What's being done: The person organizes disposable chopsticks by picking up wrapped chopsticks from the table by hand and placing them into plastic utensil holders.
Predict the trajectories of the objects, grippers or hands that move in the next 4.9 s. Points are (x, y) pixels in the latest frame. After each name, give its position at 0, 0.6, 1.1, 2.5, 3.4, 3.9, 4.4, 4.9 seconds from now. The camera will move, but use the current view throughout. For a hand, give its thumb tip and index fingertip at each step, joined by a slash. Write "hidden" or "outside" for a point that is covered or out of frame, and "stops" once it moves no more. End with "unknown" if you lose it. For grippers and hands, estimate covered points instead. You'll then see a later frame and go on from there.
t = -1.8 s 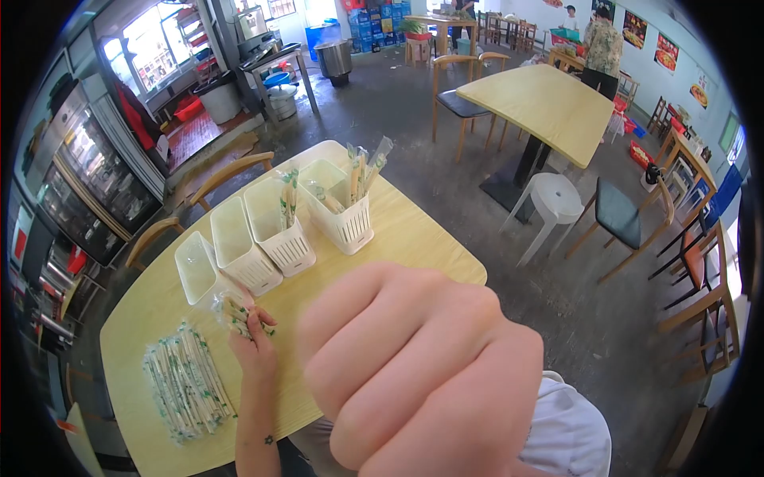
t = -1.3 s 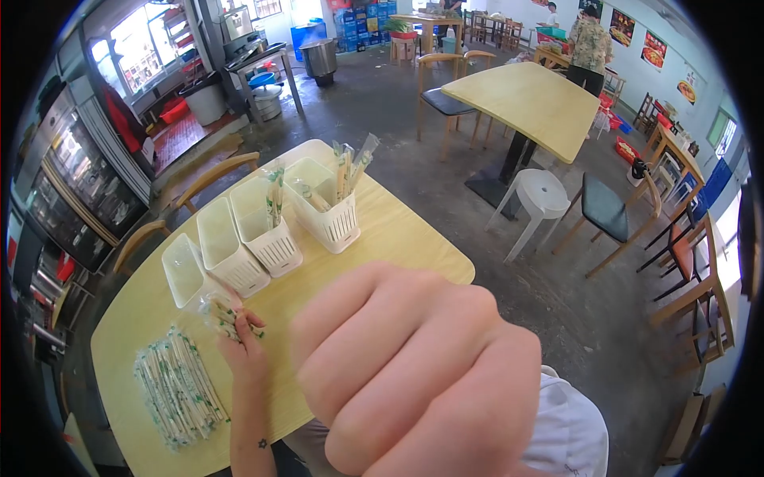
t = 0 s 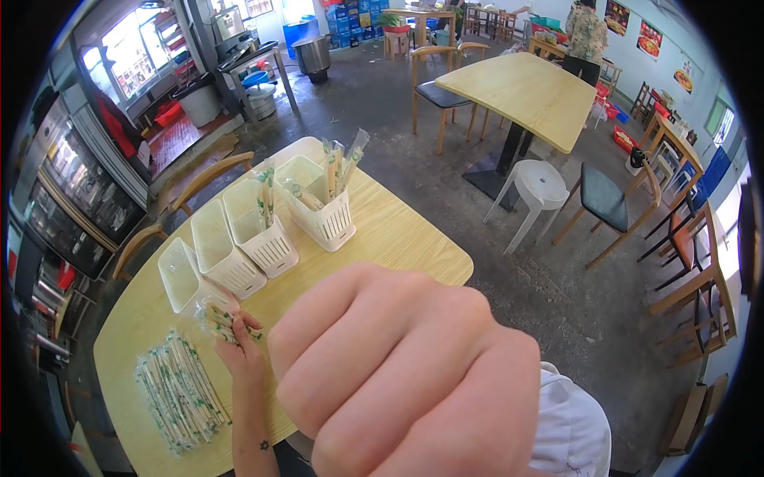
bundle of wrapped chopsticks: (224, 323) (225, 323) (225, 323) (224, 325) (224, 326) (222, 323) (196, 311) (203, 315)
left hand: (236, 317)/(243, 316) (236, 317)/(241, 315) (236, 317)/(242, 315) (235, 316)/(245, 318) (236, 317)/(245, 319) (234, 315)/(250, 326) (213, 311)/(222, 308) (220, 314)/(227, 310)
right hand: outside outside outside outside (376, 449)/(393, 397) (393, 458)/(398, 439) (162, 375)/(177, 373) (224, 407)/(228, 404)

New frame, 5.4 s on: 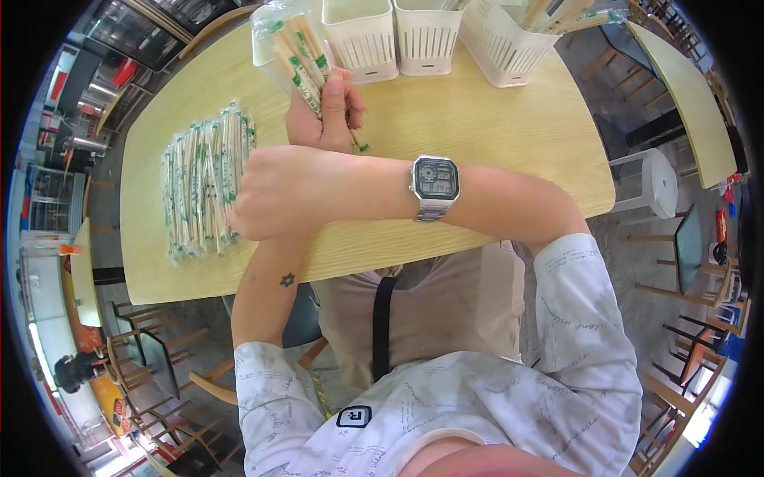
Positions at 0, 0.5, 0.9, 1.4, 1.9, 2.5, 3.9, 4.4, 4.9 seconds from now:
bundle of wrapped chopsticks: (308, 69) (278, 67) (258, 67) (281, 73) (350, 78) (352, 60) outside outside outside
left hand: (336, 76)/(349, 79) (365, 71)/(354, 60) (303, 61)/(337, 76) (301, 69)/(337, 73) (363, 91)/(384, 83) (334, 73)/(352, 49) outside (234, 168)/(211, 160) (240, 161)/(228, 160)
right hand: (265, 215)/(273, 211) (276, 72)/(268, 49) (373, 55)/(378, 34) (348, 142)/(359, 141) (360, 155)/(345, 80) (366, 136)/(365, 128) (374, 130)/(364, 104) (372, 136)/(361, 118) (376, 137)/(371, 130)

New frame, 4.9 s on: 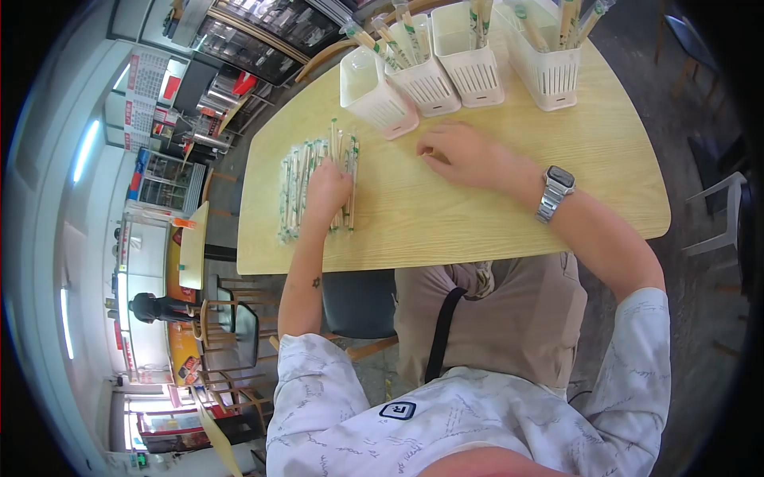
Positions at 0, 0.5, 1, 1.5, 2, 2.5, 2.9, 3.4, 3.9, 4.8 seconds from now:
bundle of wrapped chopsticks: (335, 165) (302, 125) (391, 100) (399, 102) (391, 104) (392, 103) (392, 109) (403, 100) (400, 101) (387, 117)
left hand: (341, 173)/(332, 171) (321, 130)/(328, 116) (410, 116)/(419, 96) (413, 122)/(426, 111) (409, 118)/(418, 104) (408, 117)/(413, 98) (410, 123)/(419, 107) (413, 120)/(430, 104) (411, 120)/(434, 111) (396, 97)/(409, 99)
right hand: (430, 160)/(429, 154) (413, 169)/(407, 150) (424, 153)/(430, 150) (422, 151)/(428, 143) (426, 144)/(414, 121) (436, 144)/(434, 139) (429, 155)/(429, 141) (431, 156)/(434, 146) (428, 160)/(427, 144) (429, 159)/(427, 149)

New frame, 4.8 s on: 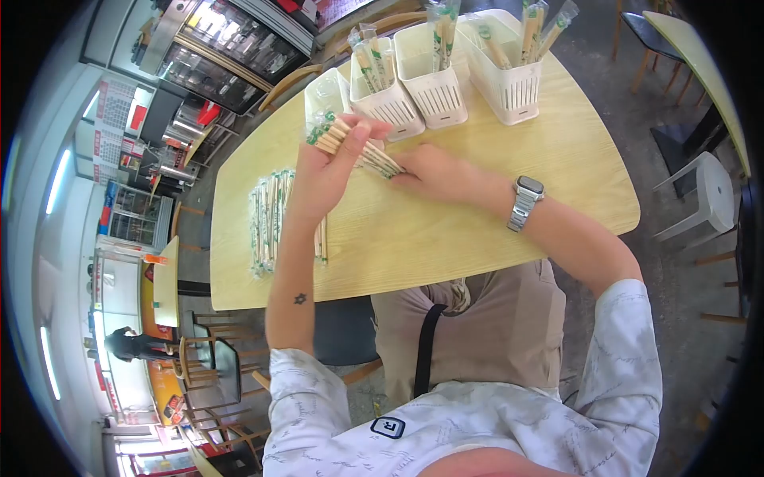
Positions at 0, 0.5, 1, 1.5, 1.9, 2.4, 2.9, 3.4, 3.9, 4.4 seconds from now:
bundle of wrapped chopsticks: (355, 145) (228, 91) (291, 119) stops
bundle of wrapped chopsticks: hidden hidden hidden hidden (313, 216) (290, 221) (349, 135) (333, 189) (358, 239) (373, 243)
left hand: (363, 126)/(375, 126) (191, 69)/(215, 70) (306, 139)/(293, 133) (321, 205)/(306, 198) (320, 209)/(306, 206) (296, 215)/(296, 210) (373, 138)/(374, 127) (381, 172)/(383, 158) (382, 222)/(379, 193) (401, 230)/(390, 202)
right hand: (398, 185)/(395, 174) (397, 174)/(379, 125) (402, 171)/(381, 128) (403, 172)/(383, 137) (404, 174)/(384, 147) (399, 176)/(385, 155) (393, 187)/(380, 160) (401, 182)/(400, 171) (392, 183)/(389, 172) (393, 177)/(384, 165)

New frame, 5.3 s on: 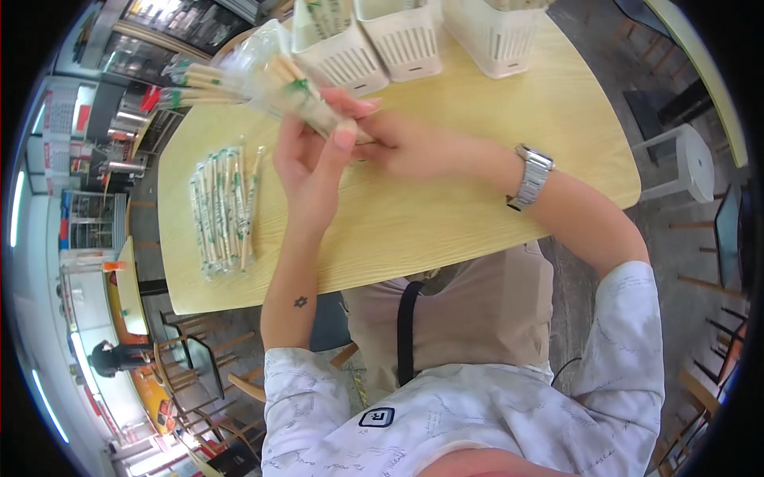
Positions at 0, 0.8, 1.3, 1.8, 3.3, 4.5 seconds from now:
bundle of wrapped chopsticks: (313, 107) (316, 99) (306, 105) (308, 105) (292, 107) (300, 104)
left hand: (347, 128)/(341, 98) (324, 106)/(323, 83) (313, 102)/(317, 82) (317, 102)/(321, 83) (316, 104)/(315, 91) (322, 106)/(324, 92)
right hand: (355, 158)/(338, 143) (350, 143)/(352, 138) (345, 138)/(341, 126) (354, 134)/(358, 127) (380, 170)/(382, 165) (376, 171)/(375, 166)

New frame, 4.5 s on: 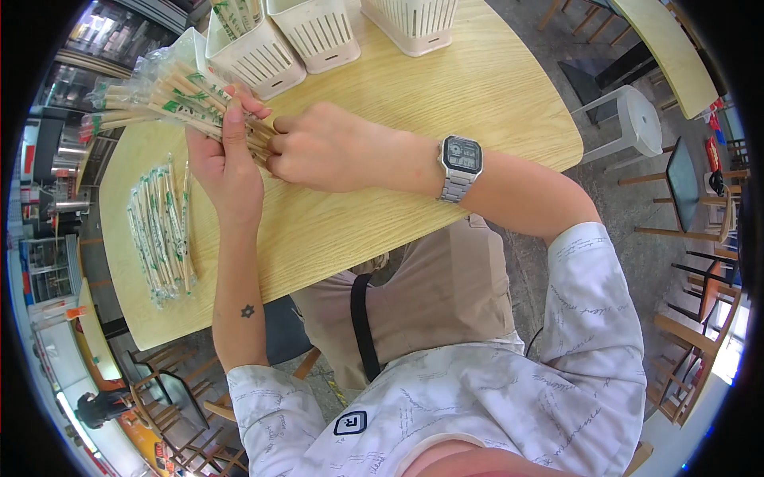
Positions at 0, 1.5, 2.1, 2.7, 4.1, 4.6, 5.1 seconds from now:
bundle of wrapped chopsticks: (212, 110) (212, 108) (233, 95) (212, 105) hidden (145, 68) (164, 63)
right hand: (298, 167)/(297, 161) (266, 172)/(258, 114) (280, 167)/(281, 151) (270, 175)/(272, 149) (264, 149)/(238, 77) (273, 166)/(247, 126) (283, 177)/(259, 148)

